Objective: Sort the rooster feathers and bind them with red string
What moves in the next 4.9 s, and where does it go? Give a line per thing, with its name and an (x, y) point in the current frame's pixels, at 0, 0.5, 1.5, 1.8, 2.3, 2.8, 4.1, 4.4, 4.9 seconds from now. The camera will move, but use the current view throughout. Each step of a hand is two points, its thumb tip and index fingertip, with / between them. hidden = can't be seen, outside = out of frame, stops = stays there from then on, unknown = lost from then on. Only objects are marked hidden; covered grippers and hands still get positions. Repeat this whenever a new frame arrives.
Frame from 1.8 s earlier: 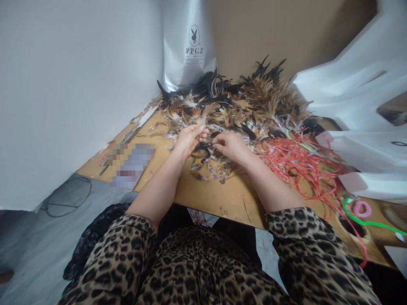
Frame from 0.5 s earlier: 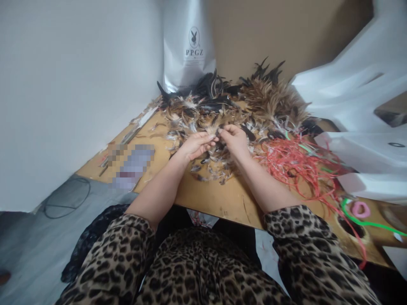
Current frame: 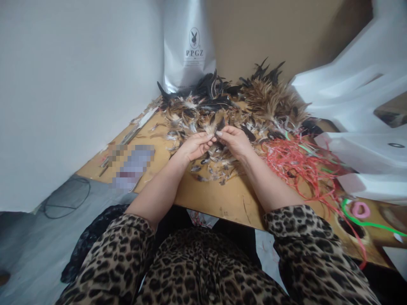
small bunch of brown rooster feathers: (214, 127) (216, 129) (200, 118) (212, 127) (215, 127) (214, 126) (203, 116) (207, 122) (214, 128)
left hand: (213, 137)/(213, 137) (217, 137)/(214, 140) (203, 126)/(201, 129) (213, 136)/(212, 137) (214, 135)/(213, 137) (214, 135)/(212, 137) (203, 127)/(202, 130) (209, 132)/(208, 133) (214, 138)/(216, 138)
right hand: (218, 133)/(221, 135) (217, 132)/(220, 135) (223, 125)/(227, 130) (230, 120)/(232, 127) (228, 122)/(228, 127) (217, 133)/(219, 134) (221, 135)/(221, 136) (227, 126)/(231, 128) (218, 130)/(222, 134)

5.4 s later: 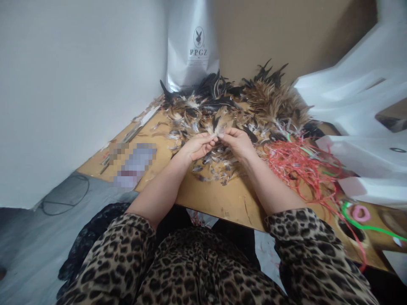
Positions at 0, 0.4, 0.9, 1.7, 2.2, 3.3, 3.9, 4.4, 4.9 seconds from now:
small bunch of brown rooster feathers: (216, 128) (218, 127) (210, 117) (216, 124) (221, 132) (219, 128) (209, 120) stops
left hand: (216, 137)/(215, 137) (219, 136)/(218, 139) (212, 128)/(210, 133) (216, 131)/(213, 135) (220, 139)/(217, 143) (220, 138)/(219, 142) (211, 128)/(210, 132) stops
right hand: (219, 135)/(222, 136) (221, 133)/(224, 136) (218, 139)/(218, 140) (223, 146)/(223, 147) (227, 146)/(227, 147) (221, 133)/(223, 135) (215, 151)/(215, 152) (206, 153)/(205, 156) (228, 126)/(230, 126)

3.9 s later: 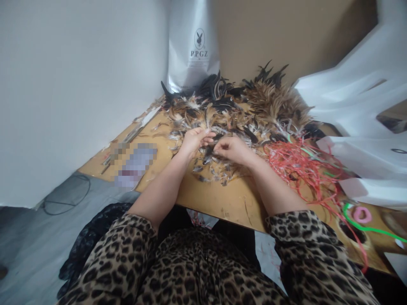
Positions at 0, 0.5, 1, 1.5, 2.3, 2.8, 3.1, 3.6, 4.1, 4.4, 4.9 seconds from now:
small bunch of brown rooster feathers: (209, 121) (209, 122) (209, 120) (209, 119) (214, 126) (216, 127) stops
dark feather with grey down: hidden hidden (221, 128) (216, 131) (219, 146) (225, 137) hidden hidden hidden hidden hidden
left hand: (212, 129)/(211, 133) (212, 129)/(211, 134) (211, 131)/(210, 131) (209, 129)/(209, 131) (218, 135)/(215, 138) (217, 134)/(217, 136) (220, 137)/(219, 138) (216, 135)/(216, 136) (219, 137)/(219, 139) (221, 140)/(219, 142) (218, 138)/(218, 139)
right hand: (216, 152)/(215, 153) (207, 154)/(206, 157) (229, 127)/(231, 127) (221, 132)/(220, 131) (218, 147)/(221, 148) (224, 133)/(231, 138) (221, 133)/(227, 139) (221, 132)/(226, 137) (222, 132)/(227, 139) (221, 132)/(225, 139) (221, 133)/(223, 140)

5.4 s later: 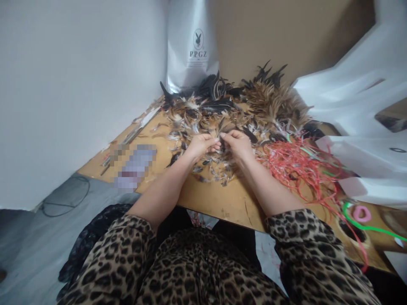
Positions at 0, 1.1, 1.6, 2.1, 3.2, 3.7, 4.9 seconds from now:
small bunch of brown rooster feathers: (218, 130) (208, 122) (213, 127) (217, 130) (207, 123) (209, 123) (213, 125)
left hand: (221, 139)/(219, 142) (214, 130)/(211, 135) (216, 135)/(215, 138) (219, 139)/(217, 142) (212, 131)/(210, 135) (213, 131)/(212, 135) (215, 132)/(214, 135)
right hand: (222, 133)/(226, 140) (217, 148)/(217, 150) (222, 135)/(224, 138) (219, 138)/(222, 140) (220, 159)/(217, 161) (220, 144)/(222, 144) (219, 139)/(220, 140)

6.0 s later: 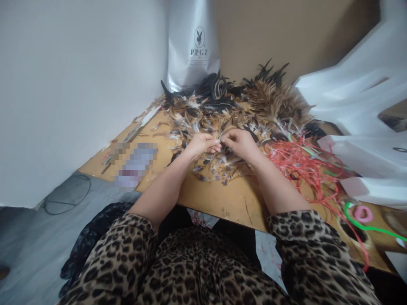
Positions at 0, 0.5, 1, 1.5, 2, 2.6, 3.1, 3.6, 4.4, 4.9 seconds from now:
small bunch of brown rooster feathers: (220, 131) (215, 128) (217, 128) (222, 131) (204, 120) (209, 119) (209, 121) (214, 124) (217, 126) (217, 126)
left hand: (221, 141)/(219, 144) (218, 136)/(216, 140) (219, 134)/(217, 140) (224, 141)/(220, 147) (207, 127)/(207, 131) (210, 128)/(210, 131) (212, 130)/(212, 132) (217, 133)/(216, 134) (218, 135)/(215, 139) (217, 134)/(214, 141)
right hand: (223, 139)/(223, 143) (225, 134)/(226, 135) (221, 134)/(223, 138) (223, 133)/(226, 138) (221, 146)/(219, 147) (222, 136)/(223, 138) (233, 125)/(234, 128) (220, 132)/(222, 136) (220, 133)/(221, 139) (220, 134)/(220, 140)

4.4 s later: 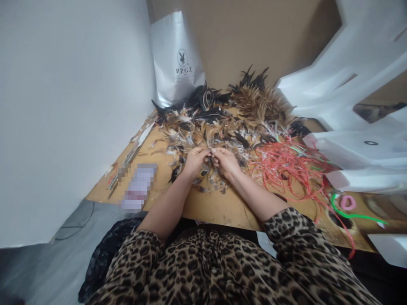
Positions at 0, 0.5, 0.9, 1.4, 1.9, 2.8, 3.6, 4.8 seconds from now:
left hand: (211, 150)/(209, 153) (210, 149)/(208, 155) (212, 150)/(211, 155) (214, 152)/(212, 156) (214, 151)/(214, 154) (216, 153)/(216, 157) (207, 146)/(208, 148) (210, 150)/(210, 151)
right hand: (212, 149)/(214, 153) (212, 150)/(213, 154) (213, 151)/(213, 147) (213, 150)/(216, 149) (215, 147)/(219, 151) (214, 149)/(217, 152) (213, 163)/(217, 165) (216, 150)/(214, 148)

